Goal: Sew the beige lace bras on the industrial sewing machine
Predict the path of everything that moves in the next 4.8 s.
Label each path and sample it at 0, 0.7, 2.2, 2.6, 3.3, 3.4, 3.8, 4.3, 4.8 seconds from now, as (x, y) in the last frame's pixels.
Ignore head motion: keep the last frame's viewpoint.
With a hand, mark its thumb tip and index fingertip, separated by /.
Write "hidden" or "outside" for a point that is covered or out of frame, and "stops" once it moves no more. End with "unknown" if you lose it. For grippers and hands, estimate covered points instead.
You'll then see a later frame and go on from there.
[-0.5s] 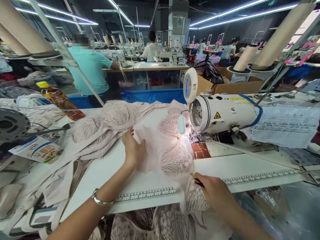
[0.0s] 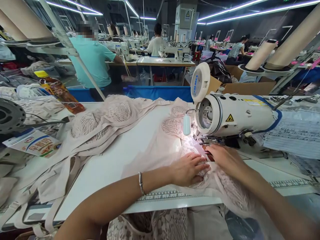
beige lace bra: (205, 173) (203, 175) (201, 176) (202, 173) (195, 167) (195, 167) (196, 164) (195, 161) (194, 159)
black thread snips: (209, 155) (200, 152) (200, 154) (201, 154) (211, 165) (210, 172) (209, 162) (205, 158) (206, 157)
left hand: (204, 178)/(209, 166) (199, 164)/(196, 151) (198, 162)/(195, 151) (194, 164)/(195, 159) (195, 162)/(190, 159) (195, 163)/(191, 161) (196, 161)/(192, 161) (198, 161)/(191, 160) (197, 163)/(191, 155)
right hand: (210, 153)/(209, 156) (200, 151)/(200, 152) (203, 152)/(197, 148) (207, 154)/(195, 146) (209, 162)/(206, 163) (209, 166)/(210, 171) (213, 161)/(200, 151) (212, 158)/(196, 146) (209, 156)/(195, 148)

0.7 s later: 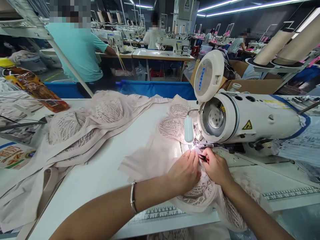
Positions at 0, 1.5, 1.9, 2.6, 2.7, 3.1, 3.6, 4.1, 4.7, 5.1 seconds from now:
beige lace bra: (207, 188) (205, 189) (206, 186) (198, 179) (198, 179) (199, 175) (197, 171) (196, 168) (197, 166) (200, 166)
black thread snips: (202, 157) (202, 159) (203, 161) (215, 174) (214, 182) (213, 169) (207, 164) (209, 163) (214, 165) (216, 167)
left hand: (202, 172)/(198, 157) (200, 170)/(197, 157) (196, 172)/(197, 166) (197, 170)/(192, 166) (197, 172)/(193, 169) (198, 170)/(193, 168) (201, 170)/(192, 167) (201, 173)/(192, 162) (202, 174)/(196, 158) (202, 175)/(193, 160)
right hand: (203, 157)/(202, 158) (205, 157)/(198, 153) (210, 160)/(197, 151) (214, 170)/(209, 171) (213, 175)/(213, 180) (217, 168)/(202, 156) (215, 165)/(197, 151) (212, 161)/(197, 152) (212, 158)/(195, 151) (215, 165)/(207, 157)

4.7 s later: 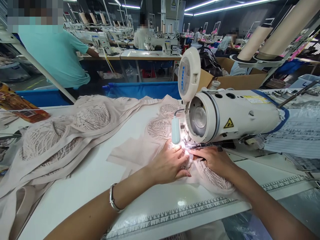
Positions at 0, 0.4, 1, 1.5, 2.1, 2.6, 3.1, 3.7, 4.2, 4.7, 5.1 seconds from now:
beige lace bra: (161, 123) (161, 123) (161, 123) (161, 123) (160, 120) (127, 121) (127, 122) outside outside outside outside
beige lace bra: (189, 167) (191, 167) (192, 167) (191, 161) stops
black thread snips: (206, 164) (208, 165) (208, 169) (210, 169) (214, 168) (155, 160) (155, 132) (179, 193) outside outside outside
left hand: (193, 176)/(187, 159) (194, 176)/(185, 162) (194, 175)/(187, 160) (190, 166)/(184, 154) (160, 117)/(153, 114) (94, 102)/(113, 95) (91, 102)/(110, 94) (131, 224)/(141, 206) outside outside outside
right hand: (204, 157)/(187, 151) (207, 164)/(199, 157) (210, 163)/(193, 160) (205, 156)/(190, 153) (214, 163)/(207, 159) (155, 146)/(156, 166) (156, 120)/(156, 132) (168, 205)/(177, 211) outside outside outside

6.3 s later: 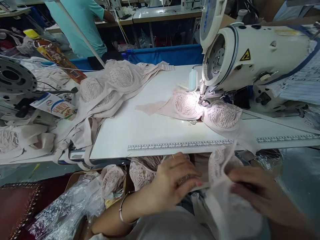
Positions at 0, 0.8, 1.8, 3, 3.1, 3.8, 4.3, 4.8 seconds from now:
beige lace bra: (215, 197) (196, 188) (191, 175) (208, 181) (209, 181) (212, 179) (212, 179) (217, 179)
black thread snips: hidden (223, 186) (246, 168) (246, 174) (245, 174) (246, 161) (245, 160) (245, 164)
left hand: (202, 180)/(204, 174) (194, 168)/(189, 171) (180, 159)/(179, 160) (211, 173)/(207, 179) (211, 174)/(207, 179) (209, 170)/(206, 179) (207, 169)/(204, 177) (213, 175)/(217, 163)

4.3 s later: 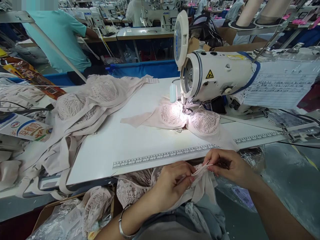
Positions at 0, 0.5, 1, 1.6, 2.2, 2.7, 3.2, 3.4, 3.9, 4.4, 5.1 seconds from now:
beige lace bra: (198, 187) (202, 186) (192, 187) (191, 187) (187, 184) (204, 191) (169, 197) (171, 191) (168, 177) stops
black thread snips: (223, 163) (223, 167) (214, 163) (213, 162) (215, 176) hidden hidden hidden (203, 114) (204, 116) (196, 123)
left hand: (192, 176)/(190, 186) (199, 182)/(201, 170) (206, 163)/(201, 171) (205, 164)/(202, 173) (198, 157)/(198, 163) (207, 186)/(213, 156) (146, 204)/(134, 215) (152, 191)/(152, 193) (180, 125)/(180, 127) (177, 124)/(180, 126) (173, 119)/(179, 119)
right hand: (207, 164)/(214, 169) (205, 165)/(212, 166) (211, 156)/(206, 167) (203, 157)/(202, 159) (204, 174)/(197, 168) unknown

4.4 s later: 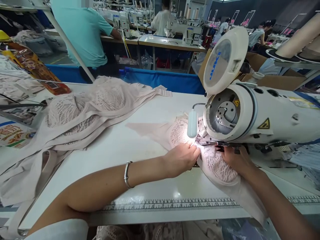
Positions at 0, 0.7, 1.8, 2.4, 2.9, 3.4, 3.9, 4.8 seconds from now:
beige lace bra: (200, 152) (197, 152) (200, 156) (191, 156) (191, 161) (185, 154) (184, 150) (186, 146)
black thread snips: (221, 149) (211, 158) (210, 159) (207, 160) (210, 159) (211, 163) stops
left hand: (188, 156)/(190, 159) (184, 148)/(191, 149) (191, 157)/(194, 153) (188, 144)/(189, 148) (194, 159)/(192, 161) (192, 152)/(194, 154) (191, 150)/(194, 153) (191, 151)/(190, 152)
right hand: (220, 148)/(216, 146) (217, 158)/(200, 148) (219, 158)/(200, 148) (212, 155)/(199, 148) (215, 158)/(201, 151) (217, 158)/(200, 153) (215, 156)/(199, 153) (213, 155)/(199, 152)

